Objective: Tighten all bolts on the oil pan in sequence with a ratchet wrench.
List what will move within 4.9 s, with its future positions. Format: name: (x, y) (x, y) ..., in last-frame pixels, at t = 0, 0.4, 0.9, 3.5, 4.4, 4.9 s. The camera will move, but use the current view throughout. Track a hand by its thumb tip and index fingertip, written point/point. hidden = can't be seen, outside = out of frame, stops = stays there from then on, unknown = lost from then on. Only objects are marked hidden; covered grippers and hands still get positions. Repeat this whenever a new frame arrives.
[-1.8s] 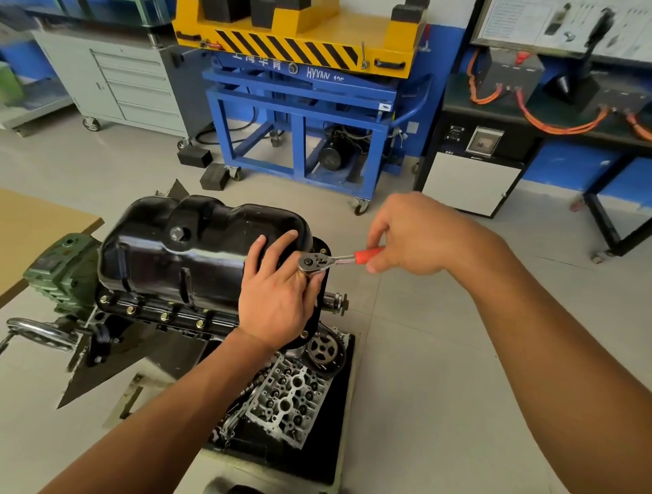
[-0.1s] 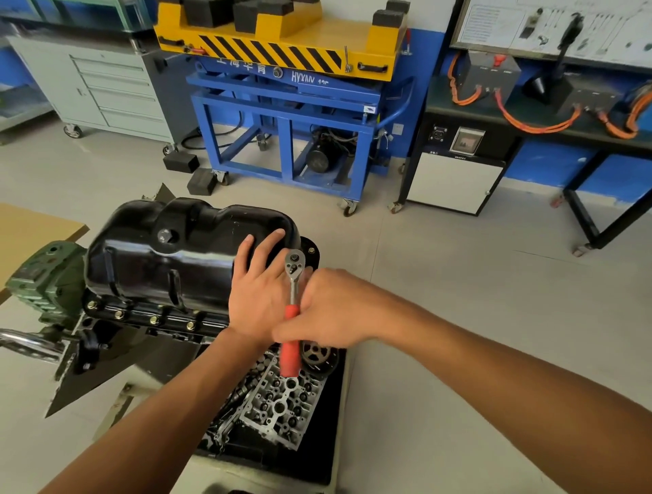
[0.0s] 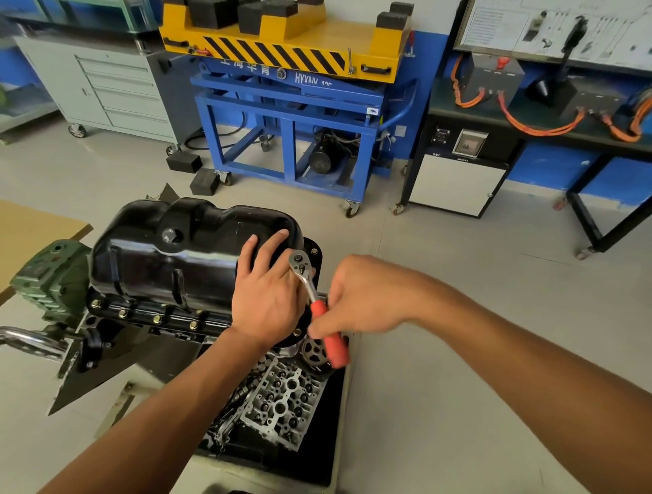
red-handled ratchet wrench: (317, 306) (308, 232) (343, 251) (296, 326) (314, 242) (282, 325)
left hand: (297, 275)/(292, 261) (305, 265)/(301, 251) (308, 263)/(296, 267) (301, 274)/(294, 264) (306, 265)/(300, 255) (303, 278)/(297, 251)
right hand: (312, 331)/(345, 329) (337, 220)/(314, 222) (333, 255)/(371, 255) (284, 304)/(304, 302) (316, 242)/(337, 236) (274, 283)/(287, 292)

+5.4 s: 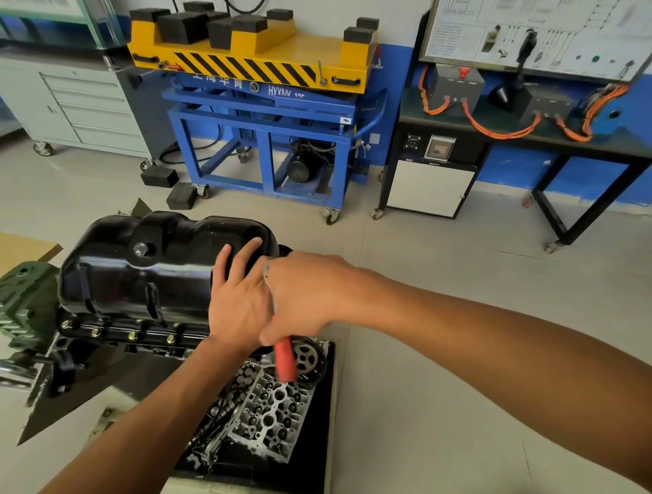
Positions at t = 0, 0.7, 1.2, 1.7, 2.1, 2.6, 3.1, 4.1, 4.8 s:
red-handled ratchet wrench: (281, 338) (278, 238) (307, 312) (239, 323) (292, 273) (274, 243) (316, 300) (284, 262) (279, 265)
left hand: (277, 291)/(271, 266) (282, 270)/(277, 251) (283, 282)/(276, 269) (270, 287)/(270, 259) (281, 274)/(277, 268) (282, 270)/(275, 256) (281, 274)/(272, 271) (281, 272)/(269, 264) (284, 280)/(272, 290)
right hand: (282, 317)/(292, 304) (289, 234)/(281, 233) (285, 294)/(318, 295) (242, 286)/(255, 296) (310, 263)/(307, 264) (280, 241)/(268, 237) (279, 280)/(316, 281) (274, 280)/(283, 260) (261, 281)/(294, 266)

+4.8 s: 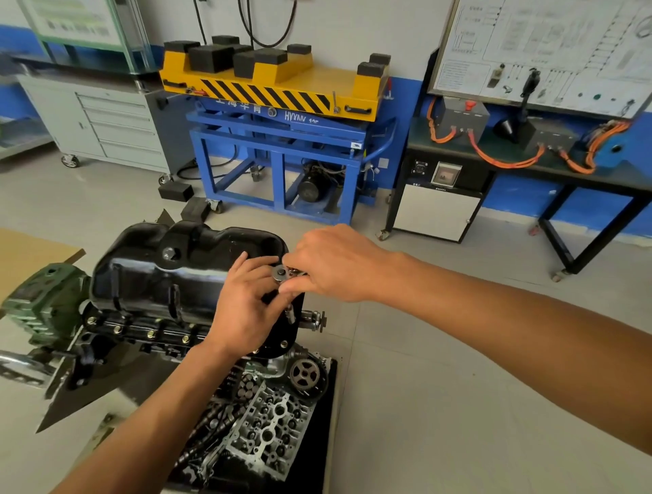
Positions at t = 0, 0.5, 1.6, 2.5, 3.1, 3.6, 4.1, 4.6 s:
red-handled ratchet wrench: (292, 272) (287, 304) (288, 279) (286, 297) (311, 335) (299, 340) (284, 294) (292, 349)
left hand: (296, 286)/(284, 296) (294, 315)/(274, 332) (289, 320)/(274, 336) (293, 314)/(283, 321) (292, 315)/(280, 324) (292, 312)/(272, 329) (293, 320)/(286, 327) (284, 319)/(278, 334)
right hand: (277, 285)/(307, 274) (272, 316)/(303, 303) (279, 290)/(283, 298) (291, 290)/(291, 299) (274, 323)/(304, 318) (281, 315)/(298, 324) (273, 284)/(282, 290) (268, 330)/(291, 332)

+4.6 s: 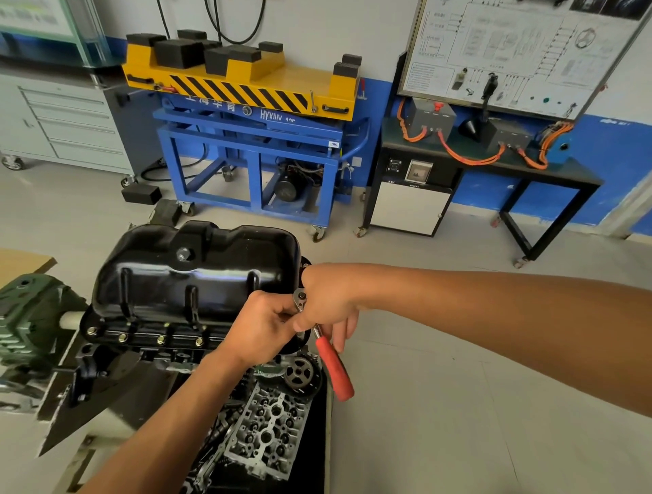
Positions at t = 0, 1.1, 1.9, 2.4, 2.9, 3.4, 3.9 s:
red-handled ratchet wrench: (320, 340) (335, 329) (302, 295) (321, 340) (309, 268) (344, 328) (295, 257)
left hand: (308, 313)/(303, 328) (314, 312)/(301, 328) (316, 312)/(304, 327) (318, 307)/(283, 328) (315, 309)/(293, 330) (312, 308)/(291, 329) (314, 314)/(289, 335)
right hand: (297, 323)/(319, 324) (304, 323)/(327, 315) (306, 294)/(317, 290) (288, 309)/(328, 311) (309, 278)/(306, 285) (291, 312)/(326, 310) (297, 286)/(301, 292)

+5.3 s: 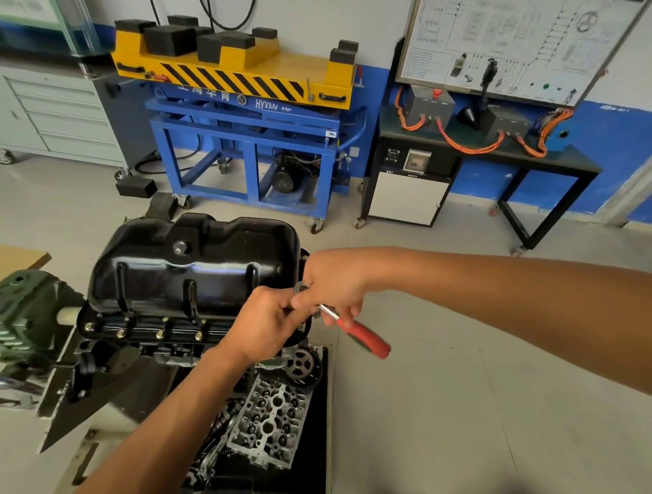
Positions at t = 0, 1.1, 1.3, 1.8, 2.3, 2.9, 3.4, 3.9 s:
red-handled ratchet wrench: (340, 319) (321, 331) (313, 289) (306, 285) (350, 310) (310, 274) (319, 283) (296, 284)
left hand: (317, 303)/(307, 317) (307, 302)/(293, 320) (321, 304)/(311, 316) (311, 304)/(302, 317) (318, 300)/(305, 318) (314, 308)/(306, 318) (312, 310)/(310, 322) (291, 310)/(280, 326)
right hand: (292, 301)/(317, 312) (290, 299)/(322, 319) (327, 290)/(338, 289) (324, 275)/(330, 279) (310, 299)/(332, 304) (301, 305)/(302, 281) (295, 310)/(312, 292) (270, 307)/(290, 291)

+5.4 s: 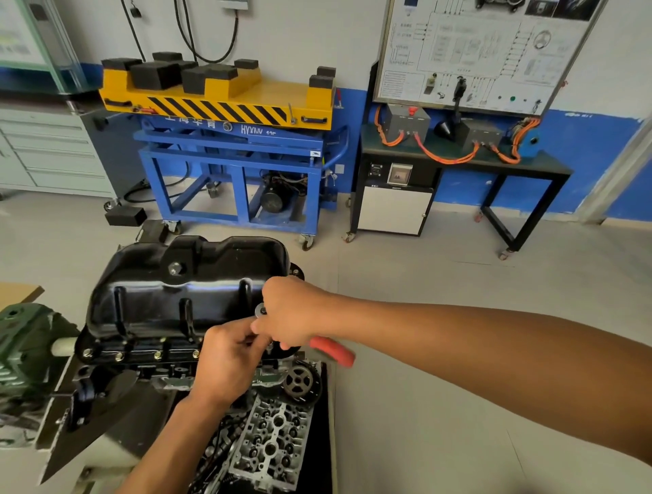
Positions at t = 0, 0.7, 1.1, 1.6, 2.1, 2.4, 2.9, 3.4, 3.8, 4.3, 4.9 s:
red-handled ratchet wrench: (311, 339) (275, 273) (297, 373) (298, 352) (281, 284) (263, 318) (254, 365) (262, 309) (269, 313) (283, 348) (284, 337)
left hand: (274, 325)/(263, 346) (277, 332)/(275, 342) (286, 334)/(268, 361) (270, 331)/(269, 351) (277, 326)/(269, 343) (273, 328)/(268, 348) (260, 341)/(273, 355) (275, 320)/(271, 340) (276, 325)/(272, 337) (268, 326)/(252, 351) (278, 310)/(272, 302)
right hand: (262, 318)/(275, 322) (263, 320)/(267, 321) (254, 336)/(301, 335) (252, 325)/(290, 324) (264, 300)/(272, 309) (260, 328)/(283, 312) (239, 320)/(262, 342) (264, 313)/(284, 308) (265, 295)/(276, 300) (246, 318)/(279, 332) (250, 308)/(283, 331)

